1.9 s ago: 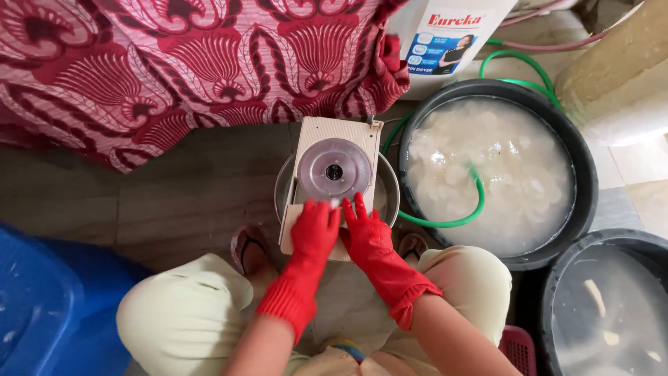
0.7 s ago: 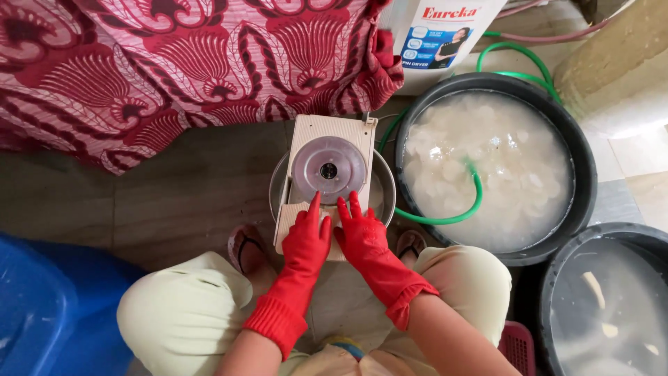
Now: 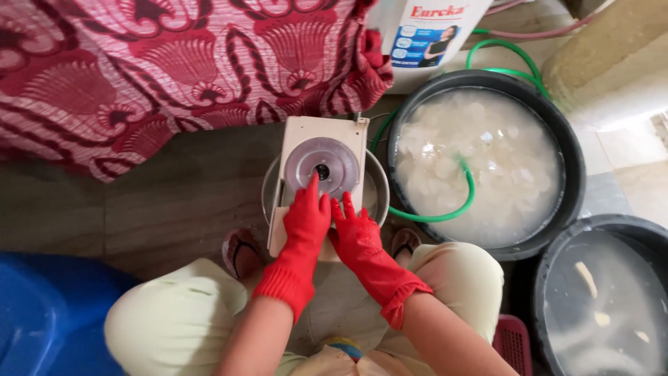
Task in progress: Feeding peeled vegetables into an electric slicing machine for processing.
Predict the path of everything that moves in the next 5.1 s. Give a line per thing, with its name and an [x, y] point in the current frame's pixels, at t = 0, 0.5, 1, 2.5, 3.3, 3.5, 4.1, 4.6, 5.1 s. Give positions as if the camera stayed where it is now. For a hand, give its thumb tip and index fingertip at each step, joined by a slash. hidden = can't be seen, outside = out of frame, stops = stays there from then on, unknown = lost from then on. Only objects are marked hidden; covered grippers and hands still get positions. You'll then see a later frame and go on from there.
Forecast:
small peeled white vegetable stub: hidden hidden hidden [320, 206] [321, 188] [321, 183] hidden hidden hidden
left hand: [327, 196]/[316, 176] [323, 205]/[314, 185] [323, 213]/[314, 193] [324, 211]/[316, 220] [325, 192]/[318, 197] [327, 186]/[319, 180] [325, 198]/[316, 175] [326, 192]/[318, 171] [329, 177]/[320, 157]

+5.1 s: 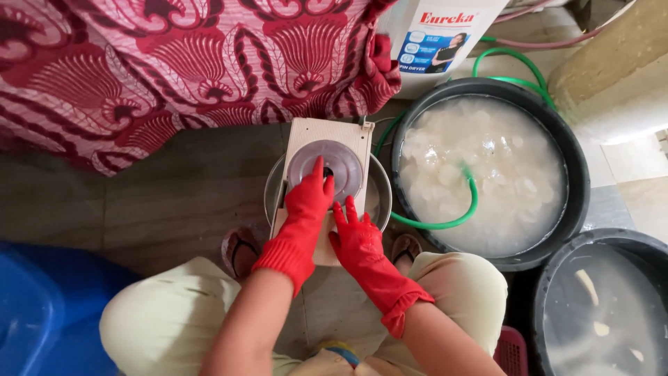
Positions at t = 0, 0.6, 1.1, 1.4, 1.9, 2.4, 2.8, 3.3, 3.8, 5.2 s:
small peeled white vegetable stub: hidden hidden hidden [328, 189] [324, 196] [320, 203] [325, 193] [328, 194] [328, 195] [321, 213]
left hand: [332, 184]/[323, 163] [329, 198]/[321, 180] [331, 177]/[318, 162] [324, 189]/[321, 181] [317, 240]/[314, 222] [320, 212]/[320, 195] [323, 199]/[323, 182] [327, 201]/[326, 184] [326, 202]/[325, 187] [320, 219]/[320, 205]

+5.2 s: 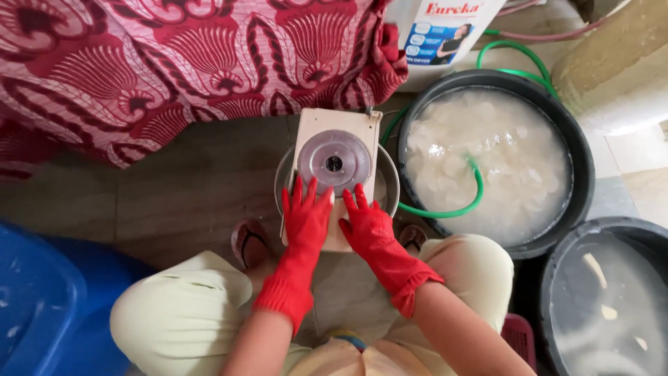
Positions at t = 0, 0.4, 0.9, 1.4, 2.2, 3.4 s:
small peeled white vegetable stub: [332, 196] [335, 180] [335, 181] [338, 189] hidden hidden
left hand: [331, 202]/[331, 188] [334, 183]/[334, 168] [333, 185]/[334, 170] [336, 191]/[337, 179] [342, 190]/[343, 176] [335, 231]/[332, 211]
right hand: [345, 223]/[346, 195] [346, 222]/[347, 195] [345, 220]/[346, 193] [346, 222]/[346, 194] [346, 222]/[348, 195] [365, 216]/[350, 207]

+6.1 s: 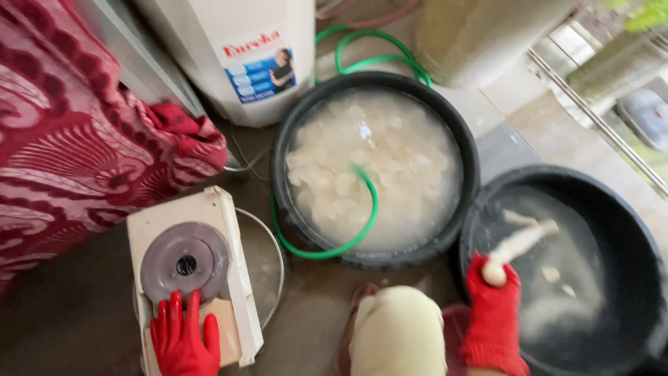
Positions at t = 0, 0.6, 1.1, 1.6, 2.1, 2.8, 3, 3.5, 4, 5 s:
long curved peeled cassava root: [519, 243] [379, 178] [254, 284] [230, 302] [189, 337] outside outside outside outside outside
left hand: [210, 321]/[194, 298] [188, 339]/[165, 321] [100, 298]/[135, 270] outside/[105, 342] outside outside outside outside outside outside
right hand: [487, 264]/[494, 267] [418, 253]/[422, 218] [343, 366]/[332, 277] [347, 321]/[345, 261] [280, 268]/[282, 213] [188, 305]/[194, 262] [205, 302]/[202, 269] [233, 281]/[265, 249] [215, 291]/[254, 257] [213, 288]/[250, 255]

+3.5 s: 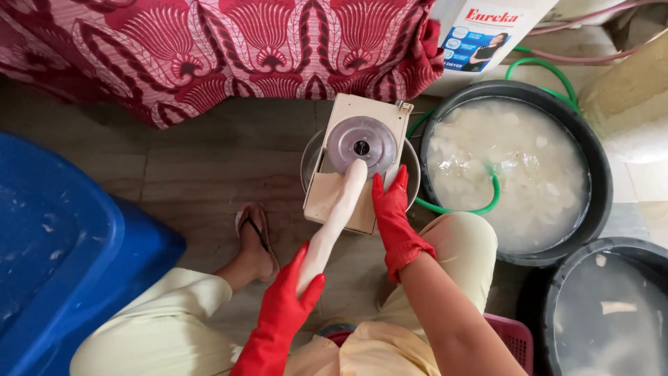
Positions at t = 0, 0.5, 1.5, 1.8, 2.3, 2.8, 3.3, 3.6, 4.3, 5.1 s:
long curved peeled cassava root: [333, 228] [337, 244] [339, 236] [322, 199] [344, 230] [337, 214] [339, 211] [332, 230] [340, 207] [323, 243]
left hand: [321, 280]/[303, 247] [314, 296]/[305, 259] [312, 288]/[304, 256] [313, 231]/[306, 211] [319, 282]/[311, 244] [317, 263]/[309, 229] [315, 260]/[308, 226] [299, 282]/[295, 248] [315, 256]/[307, 224] [287, 290]/[286, 256]
right hand: [376, 176]/[406, 165] [375, 171]/[403, 164] [377, 168]/[403, 161] [379, 170]/[404, 163] [378, 170]/[404, 162] [376, 167]/[403, 161] stops

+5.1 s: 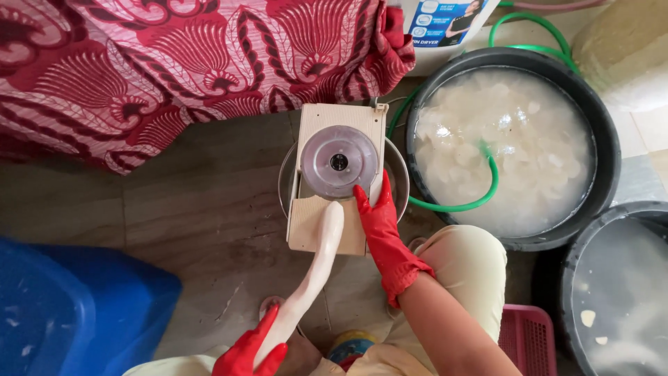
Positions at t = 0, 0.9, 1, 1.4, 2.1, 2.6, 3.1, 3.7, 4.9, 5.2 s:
long curved peeled cassava root: [313, 282] [321, 244] [316, 260] [325, 245] [307, 237] [310, 268] [317, 240] [319, 228] [318, 237] [318, 243]
left hand: [282, 343]/[275, 305] [301, 304]/[287, 270] [291, 322]/[280, 285] [301, 303]/[288, 269] [336, 228]/[333, 195] [331, 264]/[322, 231] [340, 240]/[331, 210] [342, 226]/[333, 197] [336, 238]/[330, 209] [334, 247]/[327, 218]
right hand: [358, 186]/[386, 170] [358, 187]/[385, 172] [358, 187]/[385, 172] [358, 186]/[384, 170] [338, 211]/[333, 173] [351, 189]/[388, 165] stops

